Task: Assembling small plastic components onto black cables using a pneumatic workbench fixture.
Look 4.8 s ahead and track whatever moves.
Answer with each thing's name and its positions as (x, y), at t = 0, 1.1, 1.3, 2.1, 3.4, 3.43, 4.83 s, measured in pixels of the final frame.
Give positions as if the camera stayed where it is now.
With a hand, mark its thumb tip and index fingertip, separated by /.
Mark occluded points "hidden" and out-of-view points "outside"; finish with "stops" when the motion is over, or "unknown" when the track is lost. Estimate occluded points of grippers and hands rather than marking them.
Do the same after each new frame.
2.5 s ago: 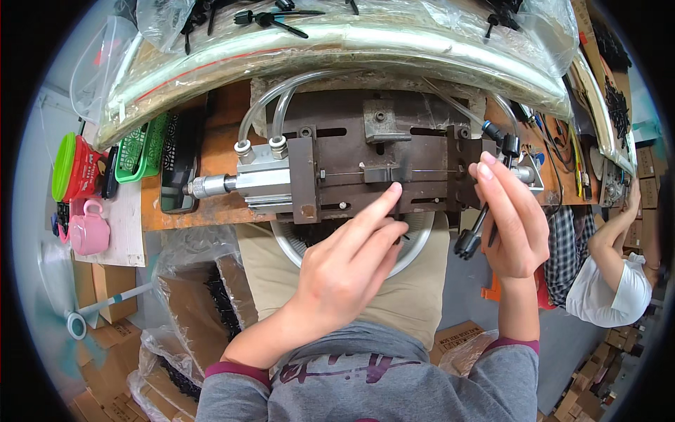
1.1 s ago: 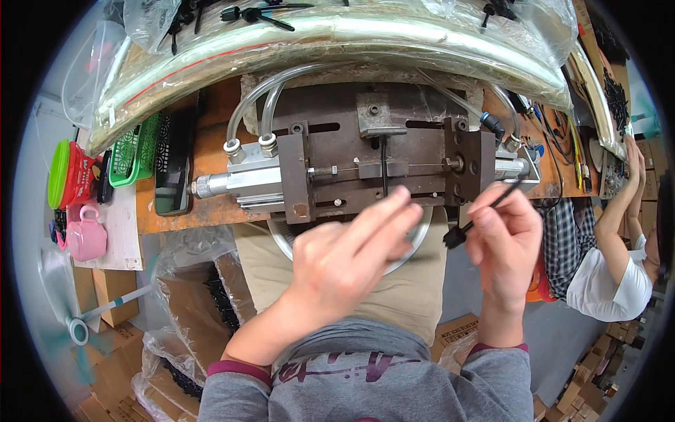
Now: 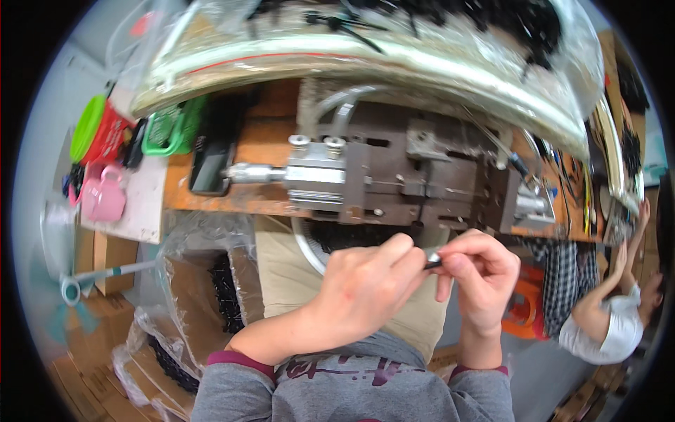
black plastic stem with cap: hidden hidden hidden hidden (363, 153) (365, 153) (429, 169)
left hand: (416, 274)/(413, 261) (120, 176)/(106, 162) (128, 246)/(92, 239) (339, 29)/(357, 15) (388, 198)/(381, 121) (396, 209)/(380, 123) (440, 245)/(444, 202)

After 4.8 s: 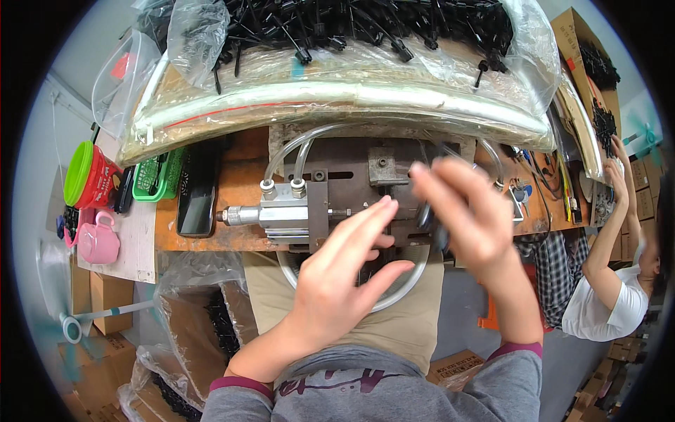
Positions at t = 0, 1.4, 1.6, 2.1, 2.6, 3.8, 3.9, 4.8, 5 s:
black plastic stem with cap: (427, 214) (387, 208) (389, 204) (390, 224) hidden hidden hidden hidden hidden
black plastic stem with cap: hidden hidden hidden (395, 64) (388, 167) (389, 199) (389, 200) hidden hidden
black plastic stem with cap: hidden hidden hidden hidden hidden (488, 46) (515, 44) (467, 199) (452, 230)
left hand: (406, 263)/(402, 223) (409, 57)/(397, 41) (414, 72)/(399, 58) (397, 80)/(392, 55) (382, 238)/(392, 208) (385, 266)/(387, 245) (401, 272)/(403, 234) (387, 263)/(390, 247) (403, 274)/(410, 243)
right hand: (433, 205)/(424, 169) (390, 265)/(395, 253) (390, 262)/(396, 254) (423, 39)/(433, 29) (376, 18)/outside (484, 35)/(476, 35) (501, 46)/(479, 47) (494, 193)/(488, 190) (472, 209)/(465, 211)

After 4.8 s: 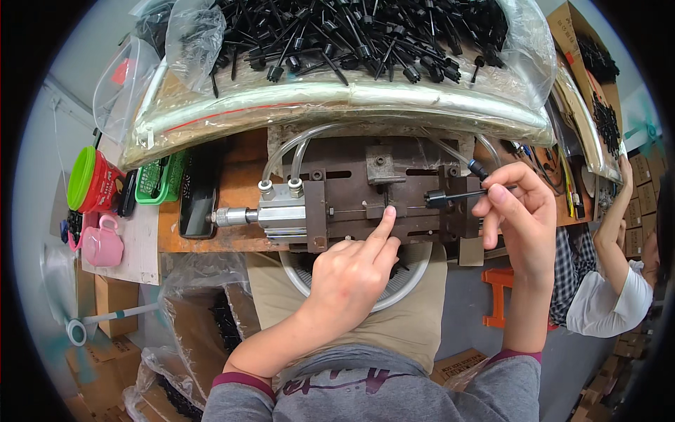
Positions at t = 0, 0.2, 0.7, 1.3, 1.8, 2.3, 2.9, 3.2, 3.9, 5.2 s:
black plastic stem with cap: (464, 195) (449, 226) (384, 206) (388, 202) hidden hidden hidden hidden hidden hidden
bunch of black plastic stems: hidden hidden hidden (507, 11) (490, 145) (459, 230) (440, 255) (453, 247) (381, 206) hidden
black plastic stem with cap: hidden hidden hidden hidden (428, 224) (388, 202) (387, 226) hidden hidden hidden
black plastic stem with cap: hidden hidden hidden hidden hidden hidden (401, 237) (388, 207) hidden hidden
left hand: (387, 261)/(389, 245) (403, 272)/(408, 241) (385, 270)/(387, 253) (393, 268)/(394, 243) (407, 275)/(418, 232) (386, 260)/(391, 242) (393, 287)/(398, 265) (386, 264)/(389, 245) (385, 270)/(387, 252) (373, 263)/(380, 215)
right hand: (491, 188)/(485, 186) (468, 205)/(463, 207) (417, 47)/(385, 17) (476, 17)/(471, 6) (454, 140)/(450, 114) (447, 245)/(455, 224) (427, 280)/(430, 247) (464, 245)/(458, 231) (415, 69)/(416, 28) (449, 235)/(435, 219)

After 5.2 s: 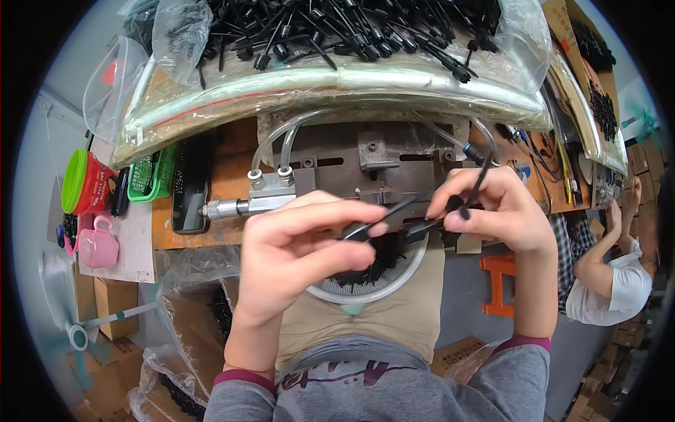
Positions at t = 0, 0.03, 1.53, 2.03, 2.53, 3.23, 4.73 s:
bunch of black plastic stems: (459, 205) (462, 204) (467, 227) (459, 233) (433, 261) (475, 231) (438, 223)
black plastic stem with cap: hidden hidden hidden hidden (401, 282) (382, 200) hidden
left hand: (366, 252)/(372, 201) (362, 257)/(366, 210) (380, 259)/(380, 240) (397, 277)/(416, 252) (411, 323)/(417, 298) (382, 257)/(381, 241) (384, 247)/(388, 216)
right hand: (445, 221)/(430, 204) (452, 219)/(437, 205) (461, 235)/(450, 211) (449, 234)/(439, 218) (445, 243)/(428, 227) (468, 248)/(489, 231) (426, 255)/(436, 236)

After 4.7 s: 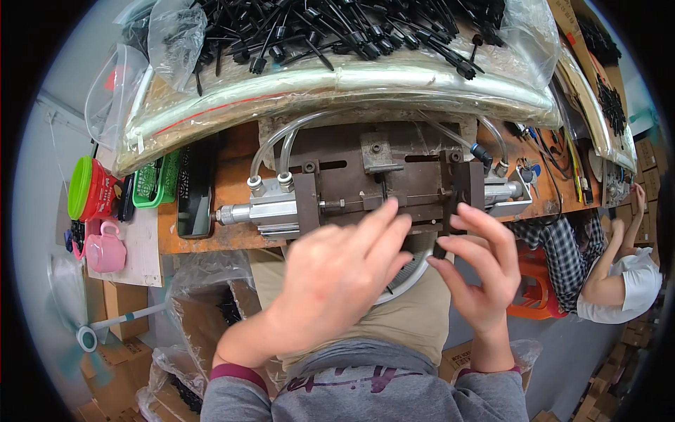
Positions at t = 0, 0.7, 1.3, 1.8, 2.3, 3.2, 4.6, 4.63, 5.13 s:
bunch of black plastic stems: (446, 227) (386, 192) hidden hidden hidden hidden hidden hidden hidden
black plastic stem with cap: hidden (365, 61) (392, 122) (329, 199) (361, 230) (385, 205) hidden hidden hidden
black plastic stem with cap: hidden hidden (405, 88) (355, 199) (359, 197) (483, 225) (437, 216) (430, 226) (386, 193)
black plastic stem with cap: hidden hidden hidden (432, 237) (394, 240) (443, 254) (385, 199) (384, 187) hidden
left hand: (391, 252)/(394, 220) (365, 71)/(363, 48) (375, 177)/(386, 139) (337, 266)/(338, 234) (361, 300)/(362, 275) (400, 278)/(407, 244) (381, 253)/(387, 229) (382, 249)/(387, 224) (331, 23)/(334, 18)
right hand: (433, 259)/(443, 241) (397, 252)/(401, 239) (436, 75)/(409, 80) (400, 231)/(408, 197) (390, 224)/(389, 202) (479, 210)/(472, 215) (425, 262)/(441, 239) (422, 260)/(436, 239) (394, 255)/(399, 244)

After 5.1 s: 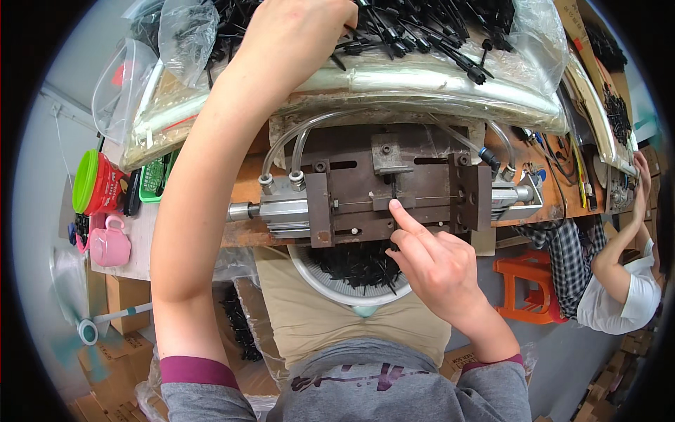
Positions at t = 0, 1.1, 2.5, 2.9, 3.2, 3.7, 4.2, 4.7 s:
bunch of black plastic stems: hidden hidden (454, 229) (468, 235) (468, 236) (489, 222) (465, 232) (483, 247)
black plastic stem with cap: hidden hidden (390, 218) (393, 195) (394, 212) hidden hidden hidden
left hand: (341, 23)/(344, 19) (392, 259)/(396, 241) (382, 278)/(395, 249) (391, 258)/(397, 236) (421, 293)/(434, 260) (393, 265)/(393, 248) (423, 294)/(436, 268) (394, 256)/(397, 237)
right hand: (400, 256)/(406, 245) (407, 41)/(421, 23) (455, 194)/(436, 215) (478, 203)/(459, 228) (476, 207)/(457, 231) (503, 195)/(478, 215) (459, 214)/(440, 230) (502, 225)/(453, 244)

